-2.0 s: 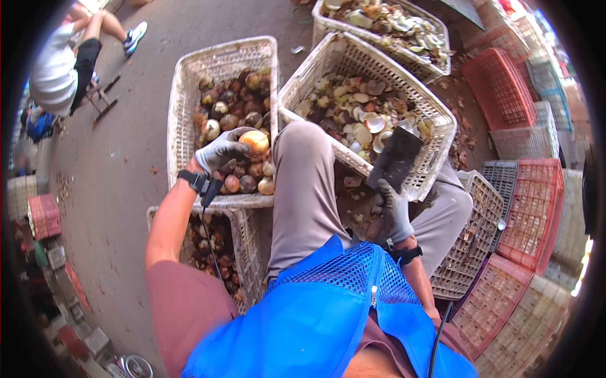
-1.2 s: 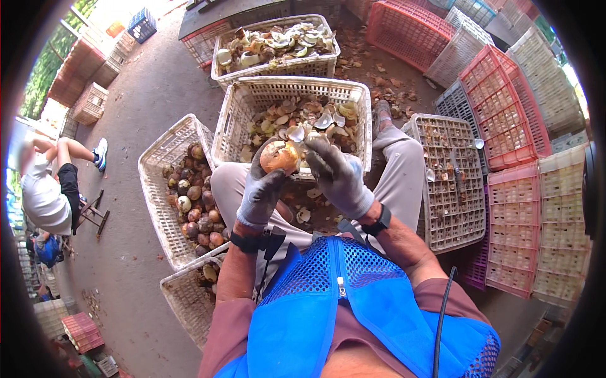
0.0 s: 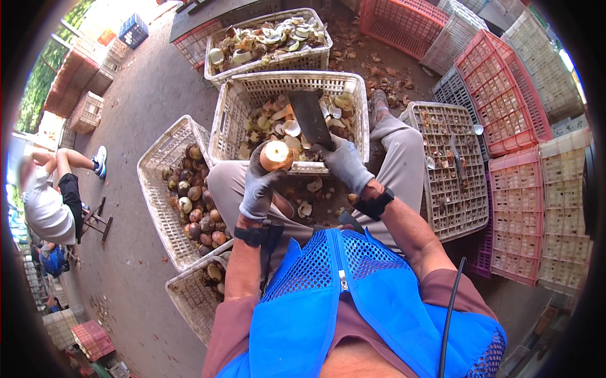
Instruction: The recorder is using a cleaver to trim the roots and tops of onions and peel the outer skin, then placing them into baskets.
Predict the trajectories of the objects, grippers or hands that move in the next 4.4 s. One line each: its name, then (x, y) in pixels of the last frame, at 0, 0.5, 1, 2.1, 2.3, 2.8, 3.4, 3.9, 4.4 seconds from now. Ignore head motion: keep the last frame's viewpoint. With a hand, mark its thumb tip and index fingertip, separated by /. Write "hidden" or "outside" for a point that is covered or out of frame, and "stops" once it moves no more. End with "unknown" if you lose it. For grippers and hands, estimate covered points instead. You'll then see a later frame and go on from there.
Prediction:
metal cleaver: (309, 118) (277, 187) (314, 130) (280, 185) (286, 182) (318, 130) (306, 148) (317, 145) (316, 145)
golden onion: (276, 156) (280, 158) (283, 158) (285, 163) (289, 159) (269, 157) (279, 159) (283, 161) (284, 171)
left hand: (284, 172)/(272, 142) (282, 178)/(274, 154) (293, 173)/(278, 145) (277, 195)/(263, 169) (289, 177)/(282, 155) (261, 163)/(273, 150) (276, 166)/(278, 145) (288, 173)/(277, 143) (284, 171)/(284, 151)
right hand: (318, 149)/(319, 141) (314, 183)/(305, 167) (329, 151)/(332, 148) (319, 178)/(317, 160) (318, 168)/(317, 155) (305, 169)/(304, 155) (306, 172)/(305, 151) (306, 171)/(304, 147) (311, 170)/(310, 148)

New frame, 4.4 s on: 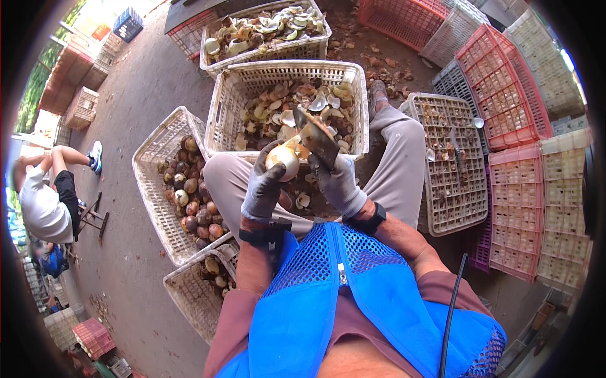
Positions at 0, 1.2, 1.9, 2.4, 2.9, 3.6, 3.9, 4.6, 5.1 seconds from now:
metal cleaver: (315, 136) (274, 195) (285, 172) (305, 136) (317, 122) (301, 120) (315, 110) (292, 166) (294, 142)
golden onion: (282, 163) (276, 147) (276, 144) (277, 148) (278, 156) (290, 165) (281, 165) (283, 162) (278, 160)
left hand: (282, 164)/(282, 142) (266, 184)/(266, 167) (293, 183)/(287, 166) (260, 151)/(273, 140) (258, 149)/(277, 140) (288, 150)/(289, 144) (264, 146)/(285, 144) (284, 161)/(283, 147) (262, 149)/(278, 140)
right hand: (310, 161)/(309, 139) (293, 187)/(292, 154) (300, 177)/(304, 139) (305, 159)/(301, 132) (317, 148)/(318, 117) (312, 163)/(308, 157) (329, 142)/(332, 106) (309, 178)/(303, 142) (302, 168)/(293, 142)

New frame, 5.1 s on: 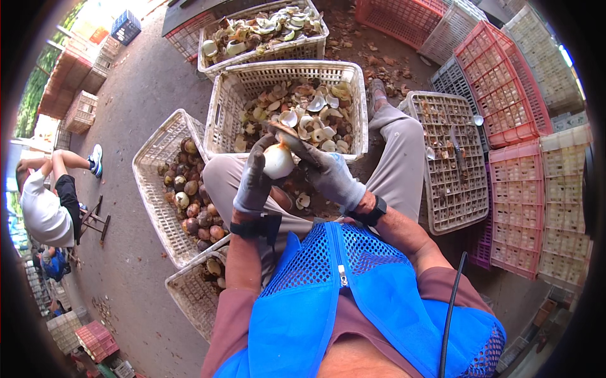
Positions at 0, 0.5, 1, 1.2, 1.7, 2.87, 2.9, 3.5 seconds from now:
metal cleaver: (293, 143) (282, 167) (283, 158) (282, 135) (303, 125) (285, 177) (285, 179) (320, 100)
golden onion: (276, 162) (272, 149) (270, 151) (267, 156) (269, 154) (274, 157) (273, 157) (279, 156)
left hand: (261, 151)/(276, 141) (272, 161)/(263, 147) (274, 159)/(271, 139) (267, 156)/(266, 140) (258, 153)/(269, 147) (267, 167)/(277, 150) (269, 167)/(278, 151) (292, 172)/(276, 141)
right hand: (300, 168)/(291, 143) (298, 176)/(296, 142) (298, 177)/(292, 140) (296, 166)/(289, 139) (307, 157)/(303, 136) (305, 176)/(292, 148) (305, 177)/(292, 150) (315, 133)/(314, 129)

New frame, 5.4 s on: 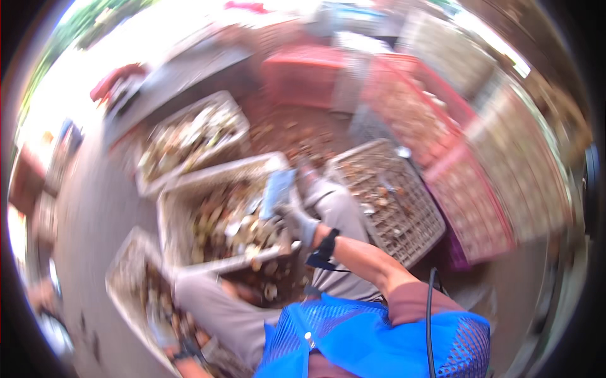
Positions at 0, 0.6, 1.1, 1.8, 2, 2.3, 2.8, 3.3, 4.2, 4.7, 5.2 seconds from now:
metal cleaver: (277, 194) (259, 232) (249, 233) (181, 313) (180, 293) (205, 231) (226, 224) (226, 225) (243, 234) (237, 243) (239, 260)
reddish-brown onion: hidden (182, 307) (184, 302) (151, 289) (165, 275) (195, 261) (222, 253) (231, 264) (224, 274) (219, 284) (220, 280)
left hand: (156, 308)/(153, 297) (185, 321)/(176, 317) (193, 300)/(181, 300) (168, 307)/(168, 286) (190, 296)/(181, 282) (204, 259)/(192, 248) (240, 257)/(208, 244) (245, 274)/(212, 254) (234, 281)/(213, 250) (227, 288)/(218, 262) (229, 287)/(214, 256)
right hand: (273, 205)/(272, 206) (265, 240)/(268, 245) (257, 245)/(259, 250) (198, 292)/(172, 287) (212, 283)/(199, 274) (237, 241)/(235, 233) (242, 242)/(244, 254) (247, 239)/(241, 247) (245, 262)/(242, 252) (242, 261)/(237, 252) (241, 268)/(230, 256)

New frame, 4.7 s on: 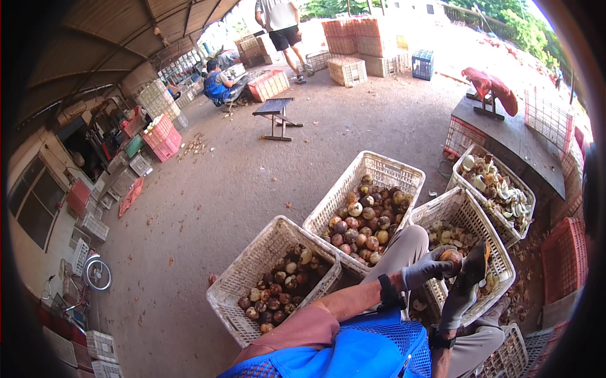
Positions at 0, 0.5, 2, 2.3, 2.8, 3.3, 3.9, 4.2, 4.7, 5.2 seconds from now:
metal cleaver: (474, 266) (469, 270) (423, 274) (416, 292) (456, 265) (477, 271) (462, 274) (442, 275) (463, 274) (469, 269)
reddish-brown onion: (451, 260) (452, 260) (440, 248) (435, 252) (447, 266) (454, 256) (450, 261) (448, 263) (447, 260) (442, 272)
left hand: (453, 267)/(460, 255) (453, 268)/(461, 251) (426, 275)/(436, 277) (444, 263)/(449, 266) (445, 267)/(450, 261) (449, 247)/(459, 255) (442, 253)/(451, 259) (434, 276)/(441, 272) (440, 254)/(448, 259) (442, 262)/(447, 267)
right hand: (461, 274)/(467, 267) (462, 274)/(471, 263) (442, 281)/(453, 270) (440, 290)/(451, 278) (457, 292)/(462, 289) (453, 281)/(465, 272) (450, 287)/(463, 274) (448, 291)/(464, 274) (447, 285)/(458, 273) (458, 277)/(467, 268)

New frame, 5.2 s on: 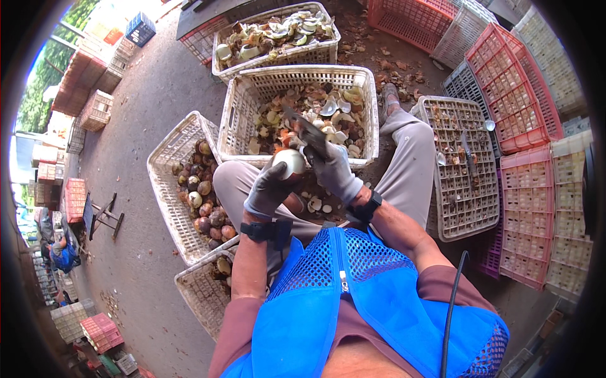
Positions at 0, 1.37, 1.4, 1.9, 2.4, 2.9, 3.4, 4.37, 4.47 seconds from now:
metal cleaver: (307, 132) (301, 153) (301, 152) (321, 136) (332, 129) (322, 85) (286, 152) (309, 111) (316, 128)
reddish-brown onion: (288, 164) (290, 171) (289, 173) (299, 147) (298, 154) (292, 144) (289, 136) (273, 146) (279, 152)
left hand: (275, 162)/(288, 155) (278, 171)/(295, 157) (279, 171)/(295, 157) (284, 150)/(296, 137) (299, 160)/(295, 140) (285, 150)/(289, 137) (283, 151)/(286, 140) (259, 154)/(275, 147) (265, 155)/(281, 151)
right hand: (306, 151)/(303, 134) (312, 169)/(301, 143) (312, 170)/(301, 145) (313, 155)/(318, 127) (332, 140)/(338, 117) (333, 104)/(335, 78) (320, 163)/(307, 131) (315, 143)/(314, 140) (314, 151)/(309, 149)

